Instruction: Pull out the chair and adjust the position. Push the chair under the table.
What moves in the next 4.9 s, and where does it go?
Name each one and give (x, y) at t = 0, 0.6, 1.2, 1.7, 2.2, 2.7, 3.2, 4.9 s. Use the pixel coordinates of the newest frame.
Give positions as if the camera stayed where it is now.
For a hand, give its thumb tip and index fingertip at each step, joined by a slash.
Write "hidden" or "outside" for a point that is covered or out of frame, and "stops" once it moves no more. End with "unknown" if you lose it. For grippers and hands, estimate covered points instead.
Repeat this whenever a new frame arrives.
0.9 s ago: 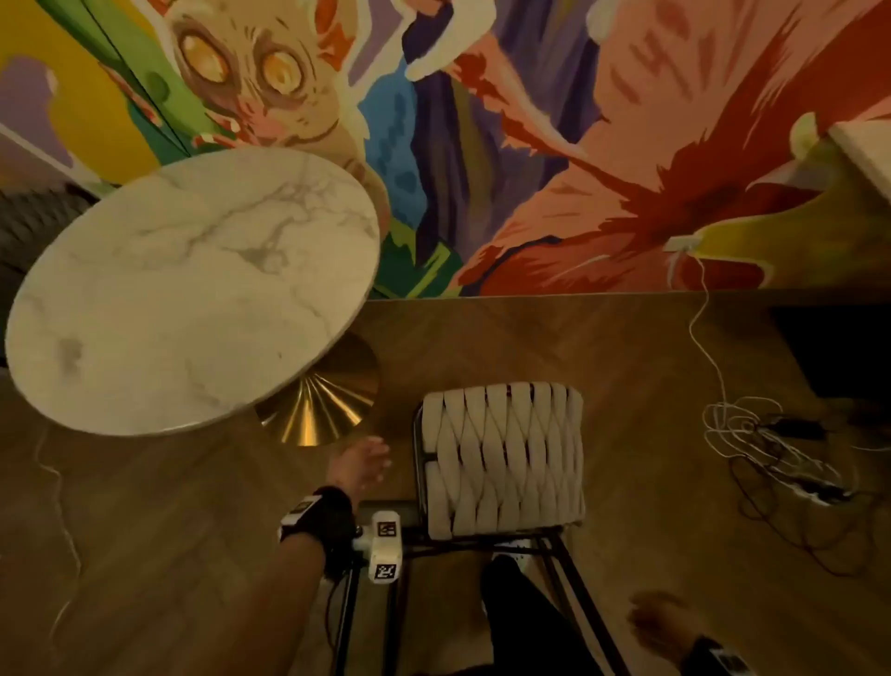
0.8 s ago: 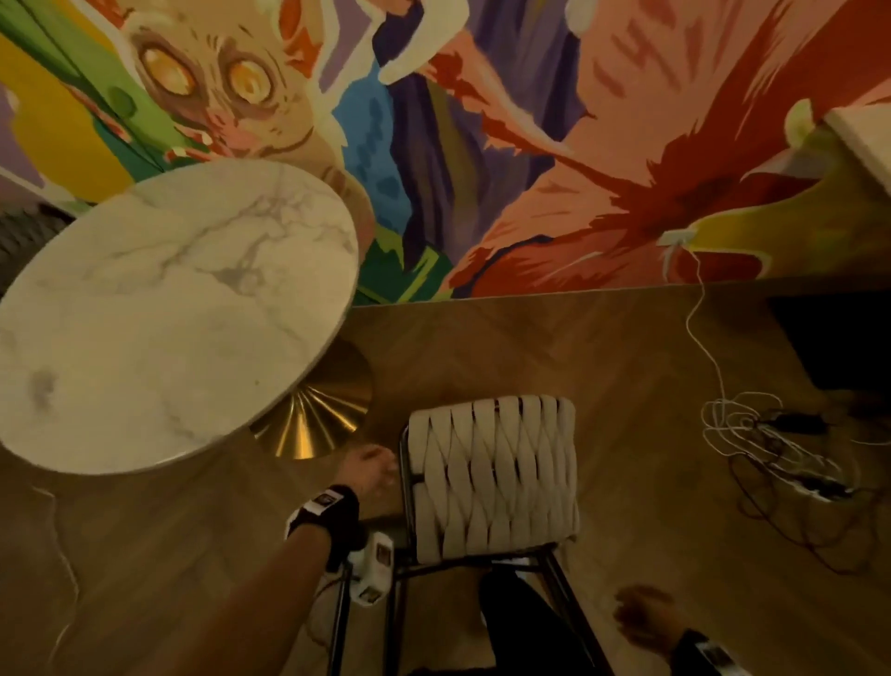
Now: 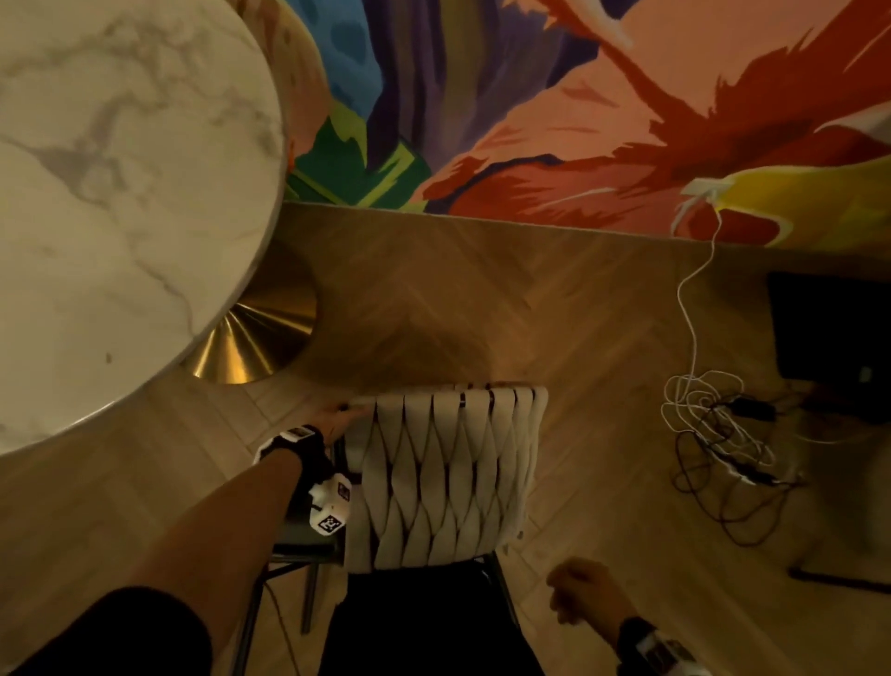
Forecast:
gray woven-back chair: (411, 488) (410, 503) (493, 355) (468, 444) (445, 482) (466, 443) (451, 358) (422, 243)
left hand: (379, 402)/(354, 407) (382, 470)/(374, 443) (411, 515)/(392, 493) (279, 651)/(296, 646) outside (385, 637)/(383, 630) (337, 512)/(345, 524) (317, 376)/(315, 381)
right hand: (560, 584)/(553, 597) (441, 479)/(472, 435) (498, 516)/(516, 481) (484, 665)/(482, 608) outside/(545, 668) (564, 627)/(555, 626) (532, 501)/(534, 512) (540, 238)/(555, 240)

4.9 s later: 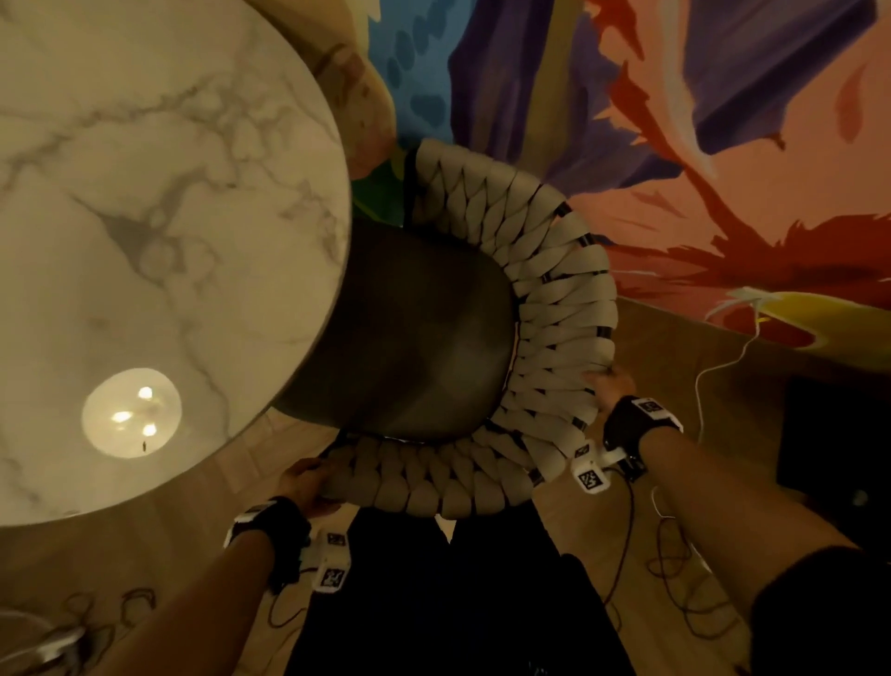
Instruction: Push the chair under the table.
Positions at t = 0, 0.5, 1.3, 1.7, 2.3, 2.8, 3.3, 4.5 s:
gray woven-back chair: (459, 334) (447, 349) (443, 345) (436, 338) (442, 342) (444, 344) (446, 336) (467, 341)
left hand: (335, 472)/(331, 466) (325, 489)/(322, 484) (323, 481)/(317, 476) (310, 473)/(307, 469) (320, 487)/(318, 482) (325, 487)/(319, 486) (330, 470)/(325, 466) (348, 474)/(348, 469)
right hand: (578, 373)/(592, 368) (573, 391)/(594, 377) (569, 381)/(585, 373) (560, 371)/(577, 364) (572, 382)/(591, 373) (576, 382)/(598, 374) (580, 369)/(596, 359) (606, 367)/(614, 359)

